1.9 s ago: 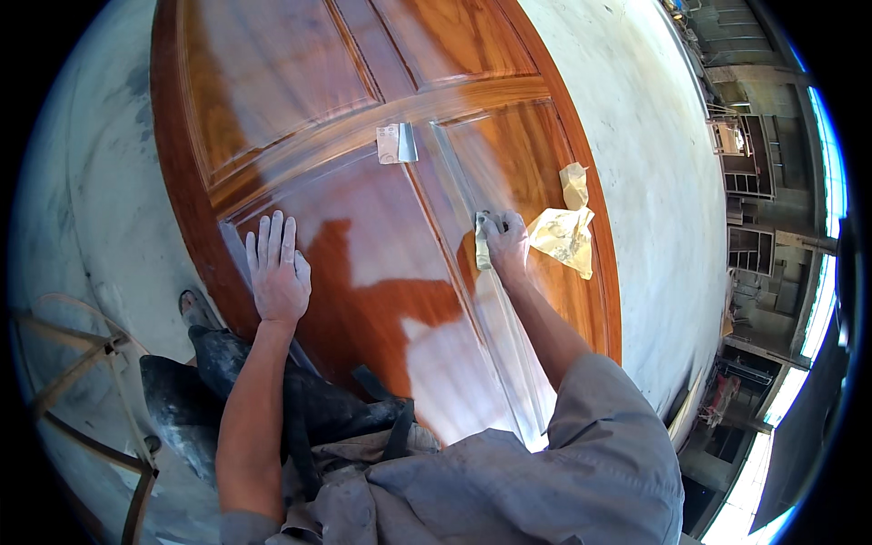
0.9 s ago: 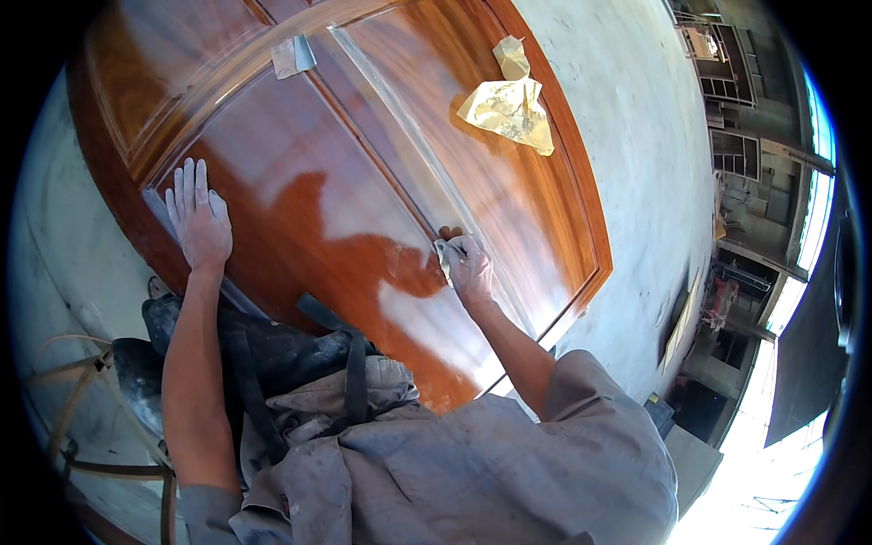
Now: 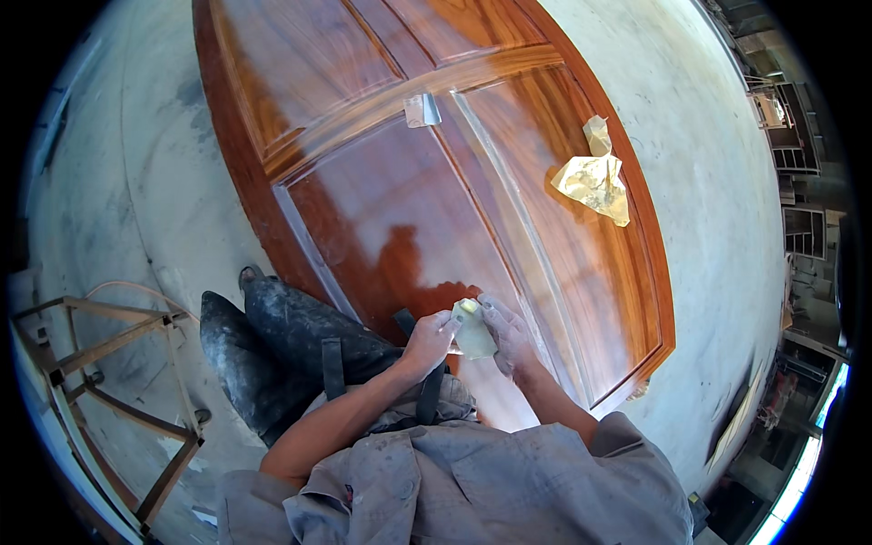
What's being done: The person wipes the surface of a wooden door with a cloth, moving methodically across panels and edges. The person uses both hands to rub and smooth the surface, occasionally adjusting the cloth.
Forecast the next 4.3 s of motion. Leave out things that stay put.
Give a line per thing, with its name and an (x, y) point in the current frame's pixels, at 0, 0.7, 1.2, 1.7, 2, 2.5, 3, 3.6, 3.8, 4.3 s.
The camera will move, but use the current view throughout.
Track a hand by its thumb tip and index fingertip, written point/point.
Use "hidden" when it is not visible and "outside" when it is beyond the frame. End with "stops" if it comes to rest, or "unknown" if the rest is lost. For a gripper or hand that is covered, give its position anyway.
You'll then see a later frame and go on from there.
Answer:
pale green sanding cloth: (471, 331) (473, 334) (526, 327) (500, 260) (531, 327) (457, 176) (444, 157) (436, 143) (428, 129) (495, 258)
left hand: (458, 318)/(466, 323) (455, 324)/(464, 341) (340, 234)/(318, 202) (348, 234)/(319, 194) (353, 234)/(325, 192) unknown
right hand: (485, 309)/(472, 298) (473, 354)/(469, 312) (524, 344)/(524, 306) (506, 282)/(501, 244) (529, 343)/(528, 307) (462, 200)/(460, 154) (446, 174)/(443, 133) (441, 160)/(435, 118) (437, 149)/(428, 113) (493, 270)/(495, 234)

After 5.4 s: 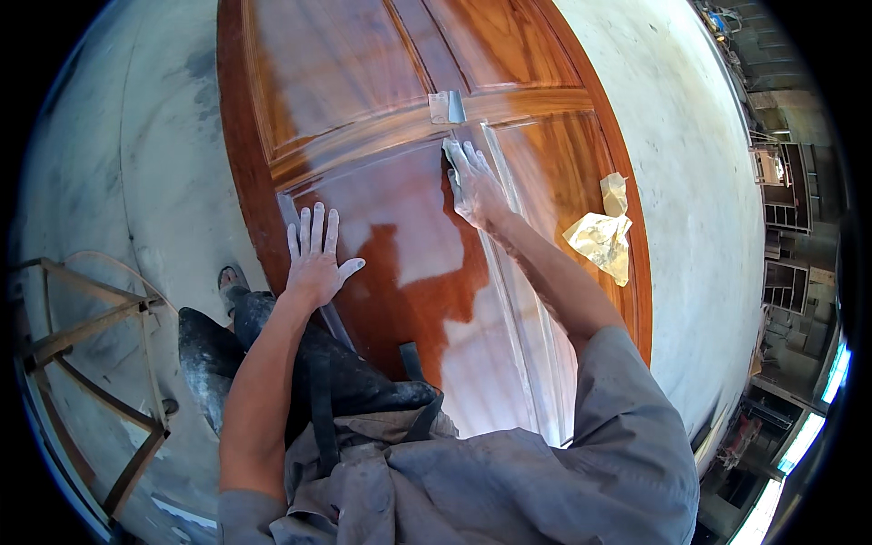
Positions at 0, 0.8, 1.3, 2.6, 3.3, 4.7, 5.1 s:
pale green sanding cloth: (451, 161) (478, 252) (490, 292) (336, 191) (372, 175) (335, 147) (327, 148)
right hand: (455, 178)/(453, 143) (479, 275)/(489, 242) (486, 320)/(499, 287) (355, 199)/(312, 190) (383, 190)/(338, 178) (361, 153)/(312, 144) (346, 159)/(304, 146)

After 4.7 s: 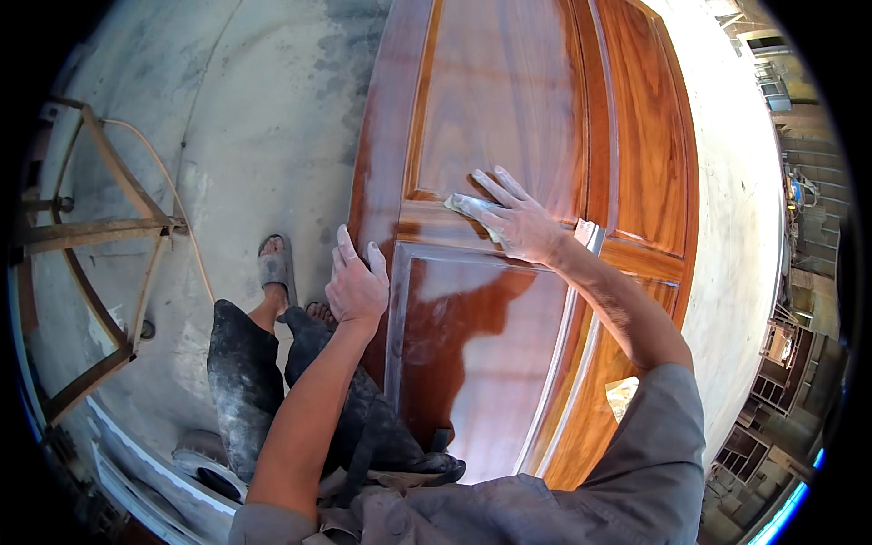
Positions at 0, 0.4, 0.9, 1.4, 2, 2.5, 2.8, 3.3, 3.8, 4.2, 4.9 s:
pale green sanding cloth: (473, 214) (468, 213) (474, 213) (466, 213) (490, 214) (524, 230) (520, 227) (567, 237) (587, 263) (577, 294) (563, 296)
right hand: (490, 232)/(456, 200) (477, 232)/(448, 200) (483, 232)/(456, 197) (494, 235)/(464, 205) (502, 231)/(472, 205) (522, 228)/(506, 211) (516, 226)/(496, 210) (546, 237)/(539, 220) (579, 258)/(568, 233) (568, 308)/(577, 279) (556, 317)/(571, 282)

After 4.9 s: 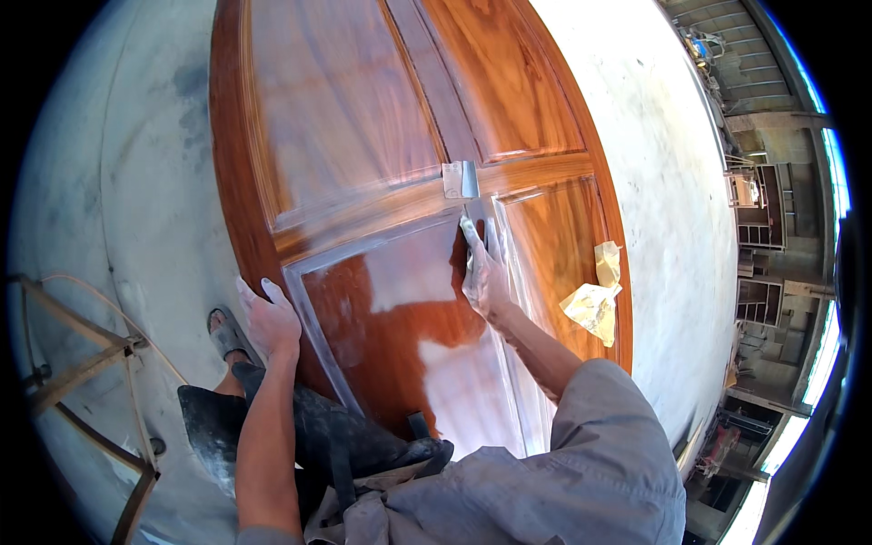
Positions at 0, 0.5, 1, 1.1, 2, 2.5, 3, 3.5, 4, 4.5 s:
pale green sanding cloth: (469, 243) (468, 241) (472, 271) (474, 272) (426, 285) (369, 290) (411, 305) (450, 211) (509, 163) (513, 162)
gray folded sandpaper piece: (461, 180) (461, 180) (461, 180) (461, 180) (461, 180) (460, 179) (443, 301) (359, 274) (387, 238) (413, 229)
left hand: (265, 283)/(237, 279) (264, 279)/(236, 277) (323, 228)/(326, 190) (330, 226)/(337, 190) (405, 273)/(400, 269) (359, 286)/(360, 283) (395, 300)/(401, 291) (365, 261)/(360, 267) (383, 247)/(381, 232) (403, 239)/(411, 229)
right hand: (472, 265)/(468, 226) (472, 264)/(473, 228) (471, 293)/(474, 253) (470, 296)/(474, 253) (423, 312)/(450, 262) (460, 186)/(472, 173) (429, 292)/(428, 280) (460, 208)/(455, 199) (518, 159)/(529, 140) (521, 158)/(534, 139)

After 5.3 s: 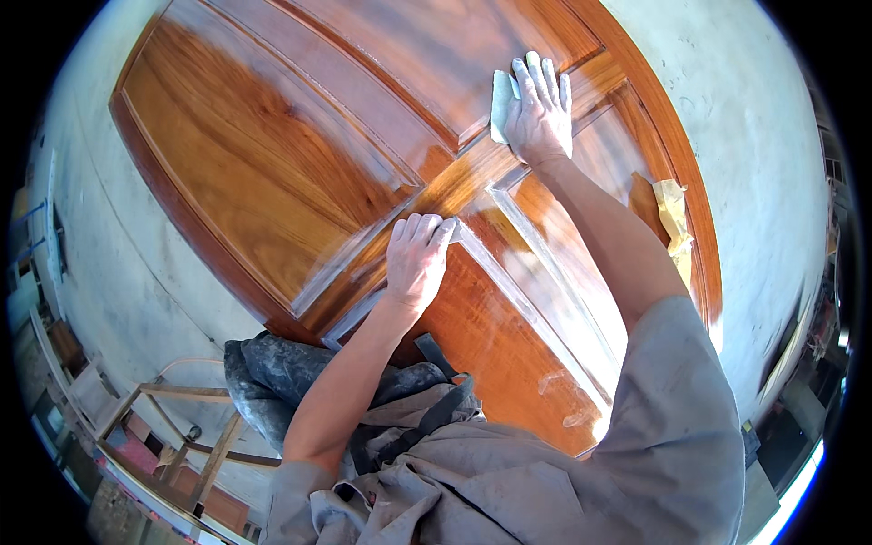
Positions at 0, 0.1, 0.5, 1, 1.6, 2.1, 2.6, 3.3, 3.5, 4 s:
gray folded sandpaper piece: (452, 230) (418, 236) (405, 265) (406, 270) (366, 304) (366, 305) (402, 275) (446, 229) (425, 260) (371, 160)
left hand: (440, 236)/(448, 221) (422, 246)/(426, 235) (406, 271)/(408, 266) (404, 274)/(407, 267) (370, 303)/(369, 294) (375, 304)/(374, 299) (400, 284)/(399, 279) (437, 250)/(437, 245) (428, 259)/(430, 253) (367, 168)/(377, 157)

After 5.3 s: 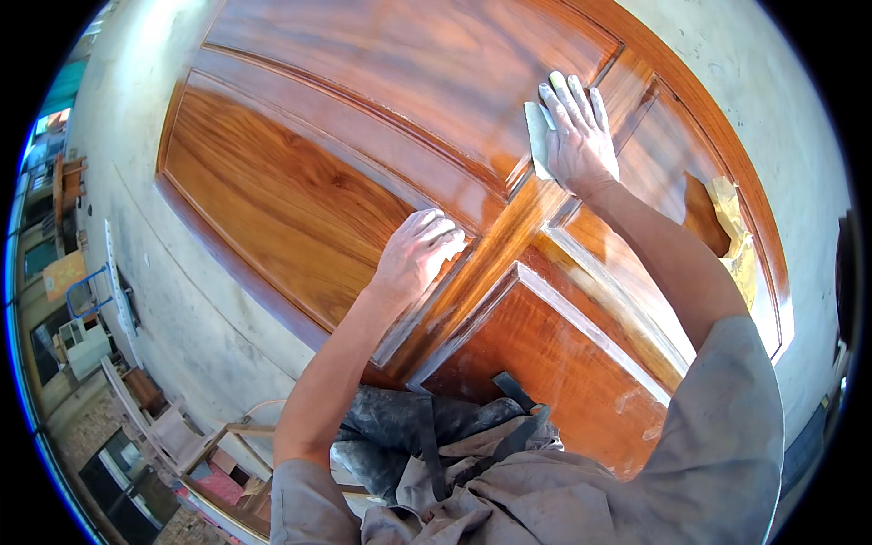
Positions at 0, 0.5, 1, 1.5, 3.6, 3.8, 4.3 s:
gray folded sandpaper piece: (458, 241) (429, 209) (438, 215) (433, 151) hidden (446, 148) (462, 166)
left hand: (444, 245)/(452, 232) (420, 210)/(425, 201) (444, 226)/(449, 214) (423, 153)/(429, 146) (476, 188)/(481, 179) (440, 154)/(442, 142) (451, 151)/(455, 152)

